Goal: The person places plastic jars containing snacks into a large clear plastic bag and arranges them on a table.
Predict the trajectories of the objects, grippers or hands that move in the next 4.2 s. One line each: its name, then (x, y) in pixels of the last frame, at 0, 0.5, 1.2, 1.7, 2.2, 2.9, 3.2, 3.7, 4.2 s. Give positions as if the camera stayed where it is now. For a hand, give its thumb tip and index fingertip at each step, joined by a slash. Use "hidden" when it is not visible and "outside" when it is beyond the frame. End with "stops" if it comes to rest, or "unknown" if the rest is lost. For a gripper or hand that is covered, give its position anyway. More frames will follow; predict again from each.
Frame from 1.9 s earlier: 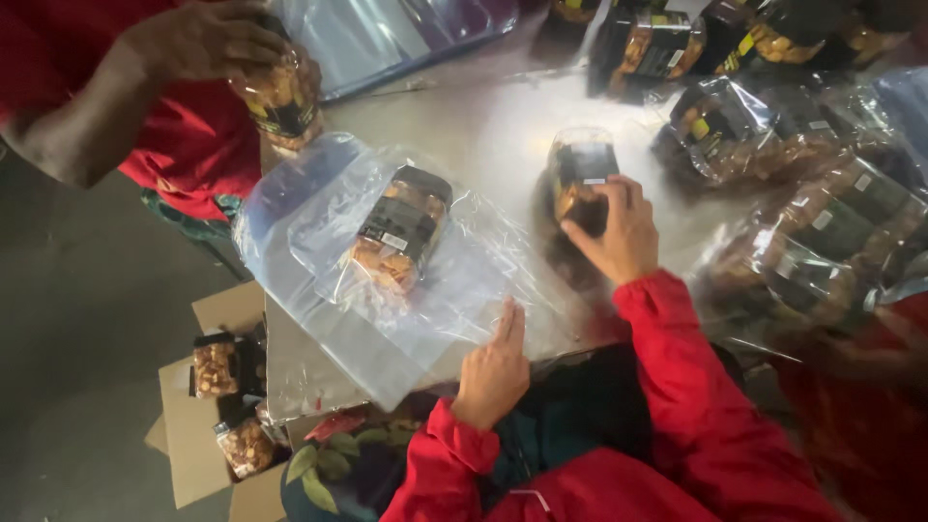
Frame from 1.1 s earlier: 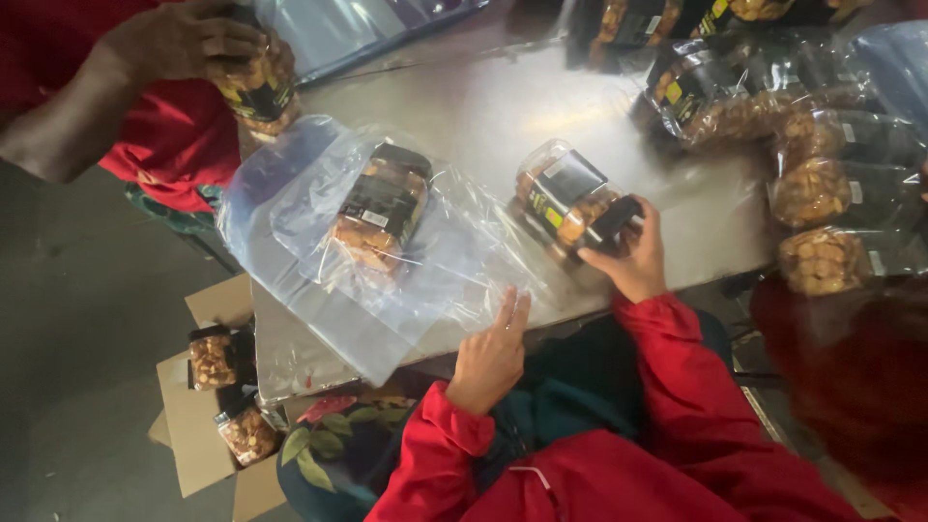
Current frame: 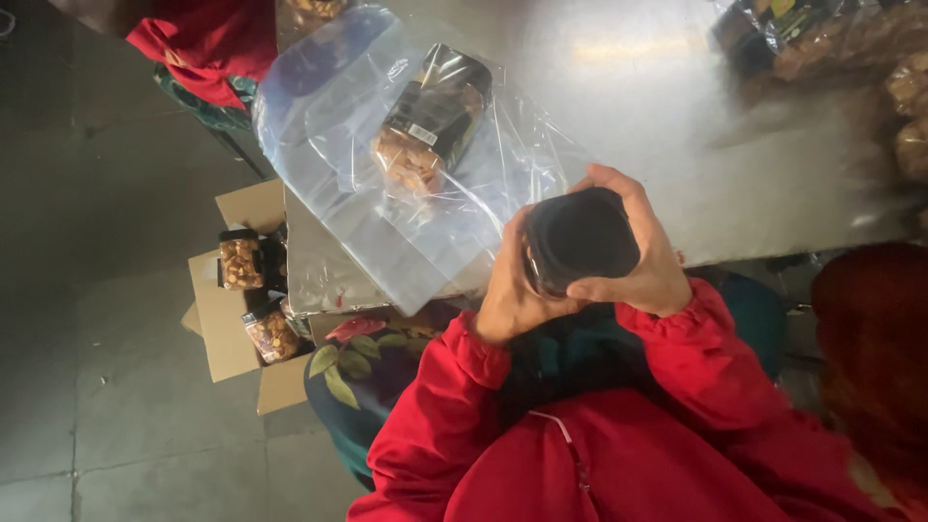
black-lidded cracker jar: (579, 244) (585, 243) (679, 201) (653, 139) (711, 210) (562, 227) (451, 180) stops
clear plastic bag: (464, 152) (464, 152) (464, 152) (464, 152) (464, 172) (474, 169) (478, 185) (461, 178) (449, 173)
left hand: (587, 303)/(537, 201) (588, 296)/(540, 197) (548, 271)/(556, 219) (550, 282)/(574, 256) (559, 280)/(579, 232) (600, 276)/(630, 245) (616, 276)/(653, 258) (616, 276)/(643, 248) (530, 298)/(543, 247)
right hand: (574, 296)/(595, 168) (567, 290)/(595, 181) (746, 150)/(680, 152) (670, 152)/(703, 106) (753, 226)/(739, 229) (670, 215)/(633, 207) (596, 210)/(584, 193) (499, 223)/(508, 183) (641, 227)/(640, 196)

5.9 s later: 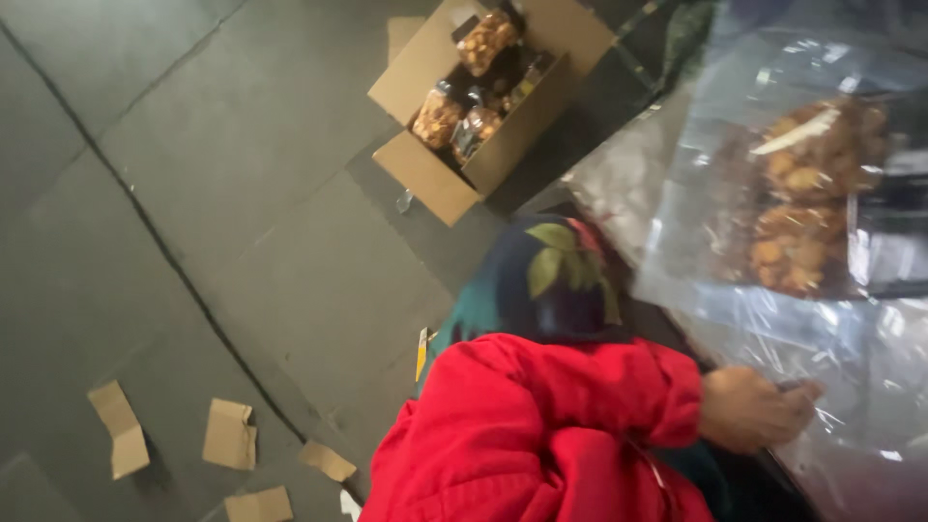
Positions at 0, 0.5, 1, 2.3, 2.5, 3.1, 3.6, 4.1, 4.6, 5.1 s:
clear plastic bag: (819, 276) (831, 271) (821, 257) (852, 214) stops
left hand: (770, 430)/(805, 405) (803, 426)/(834, 416) (781, 420)/(817, 420) (719, 359)/(774, 344) (717, 359)/(772, 345) (722, 368)/(774, 352) (722, 369)/(775, 357) (715, 361)/(770, 348) (717, 359)/(767, 345) (716, 355)/(765, 341)

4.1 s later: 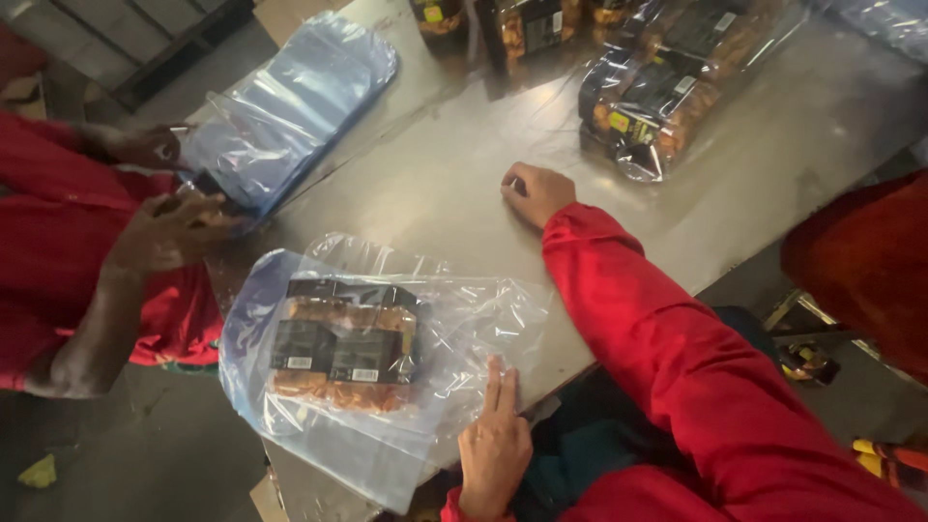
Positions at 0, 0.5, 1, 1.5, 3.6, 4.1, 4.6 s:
black-lidded cracker jar: (534, 26) (534, 26) (534, 26) (534, 26) hidden (462, 80) (474, 261)
plastic-wrapped pack of jars: (674, 75) (678, 81) (726, 80) (746, 133) stops
left hand: (514, 418)/(508, 369) (515, 412)/(509, 367) (511, 413)/(506, 368) (508, 414)/(503, 368) (522, 416)/(521, 362) (525, 406)/(515, 360) (521, 389)/(518, 353)
right hand: (506, 190)/(509, 183) (663, 154)/(625, 169) (846, 137)/(832, 149) (819, 160)/(850, 133) unknown

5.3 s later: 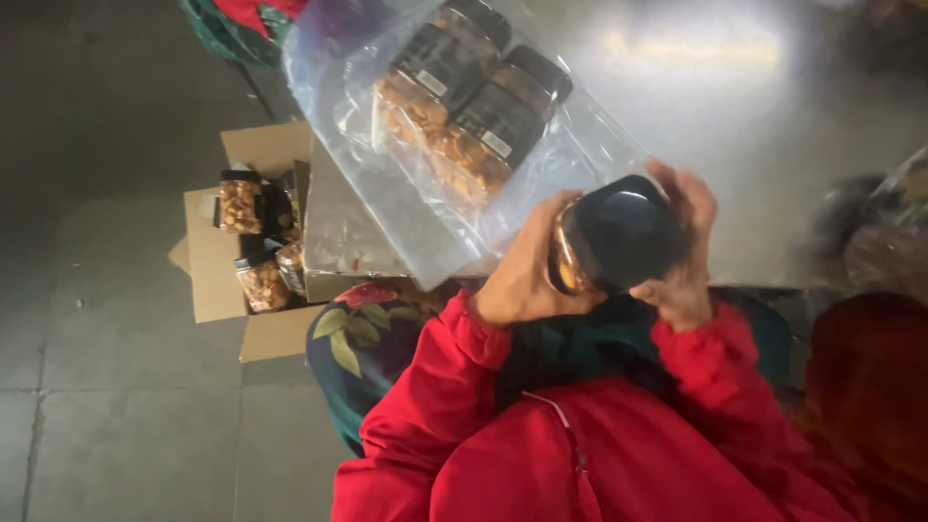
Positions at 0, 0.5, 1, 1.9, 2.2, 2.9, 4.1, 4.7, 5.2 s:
black-lidded cracker jar: (616, 236) (615, 240) (564, 243) (619, 211) (626, 234) (620, 220) (600, 210) (620, 222) (619, 216)
left hand: (600, 301)/(571, 187) (614, 295)/(578, 187) (570, 244)/(556, 175) (629, 272)/(564, 166) (616, 292)/(593, 179) (622, 277)/(559, 146) (613, 268)/(571, 168) (625, 282)/(581, 178) (632, 266)/(572, 173)
right hand: (635, 291)/(687, 179) (594, 297)/(641, 178) (689, 218)/(625, 173) (624, 267)/(671, 151) (632, 292)/(628, 169) (614, 279)/(622, 170) (626, 265)/(643, 144) (614, 276)/(641, 170) (593, 257)/(643, 175)

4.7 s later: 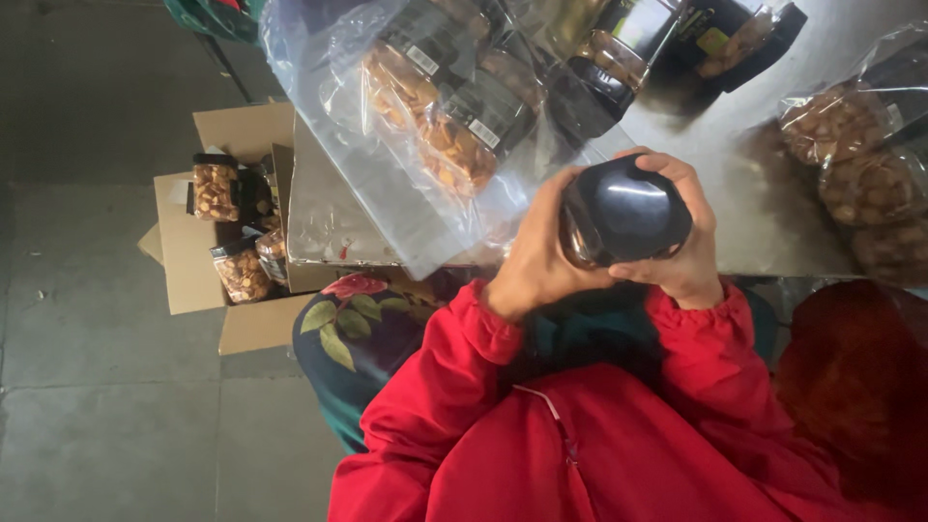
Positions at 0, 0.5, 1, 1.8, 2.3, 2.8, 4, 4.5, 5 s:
black-lidded cracker jar: (621, 215) (621, 208) (611, 193) (611, 191) (614, 208) (601, 200) (603, 205) (585, 201) (600, 248)
left hand: (617, 275)/(578, 168) (624, 260)/(569, 162) (613, 256)/(571, 144) (621, 248)/(567, 150) (616, 275)/(580, 156) (600, 256)/(570, 155) (598, 267)/(572, 155) (602, 264)/(545, 163) (555, 222)/(564, 185)
right hand: (609, 270)/(641, 162) (588, 249)/(643, 167) (615, 251)/(657, 128) (616, 243)/(673, 151) (600, 263)/(624, 161) (658, 200)/(644, 134) (595, 258)/(613, 162) (757, 230)/(675, 150) (627, 286)/(598, 243)

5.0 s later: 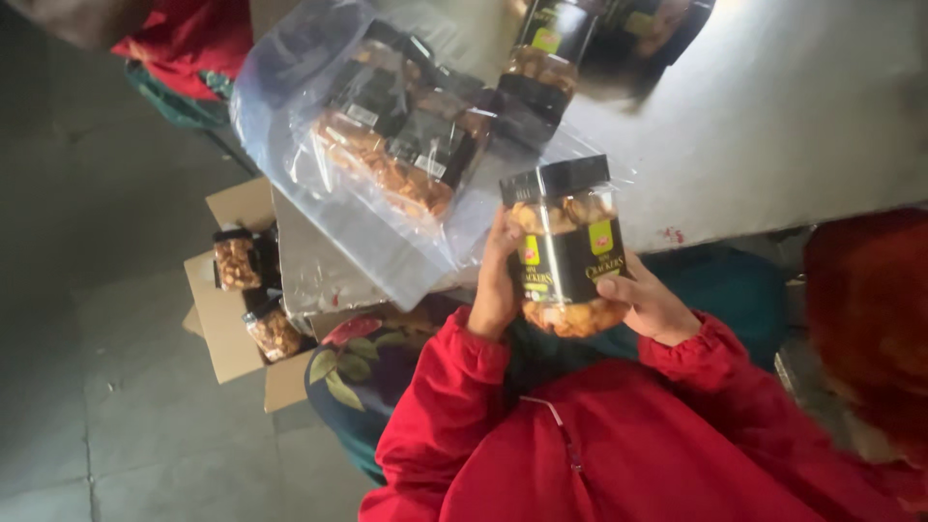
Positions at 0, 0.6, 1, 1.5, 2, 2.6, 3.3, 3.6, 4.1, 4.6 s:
black-lidded cracker jar: (438, 151) (438, 151) (438, 151) (438, 151) (438, 151) (438, 151) (418, 156) (502, 189) (756, 201) (827, 140)
black-lidded cracker jar: (567, 248) (627, 195) (645, 208) (648, 264) (584, 198) (501, 190) (493, 192) (580, 193) (819, 164) (906, 118)
black-lidded cracker jar: (367, 100) (367, 100) (367, 100) (367, 100) (367, 100) (367, 100) (348, 112) (424, 169) (682, 236) (738, 154)
clear plastic bag: (450, 160) (443, 170) (452, 165) (449, 168) (446, 176) (454, 172) (444, 173) (523, 192) (780, 194) (864, 137)
left hand: (516, 233)/(521, 196) (525, 280)/(524, 263) (535, 276)/(541, 262) (522, 281)/(543, 215) (548, 290)/(575, 244) (560, 297)/(588, 253) (459, 271)/(428, 237) (462, 281)/(437, 253) (464, 286)/(438, 257) (470, 273)/(439, 257)
right hand: (598, 280)/(569, 243) (626, 249)/(685, 162) (641, 263)/(709, 194) (682, 301)/(683, 229) (609, 240)/(638, 198) (524, 278)/(530, 259) (589, 221)/(581, 246) (716, 196)/(697, 229) outside outside

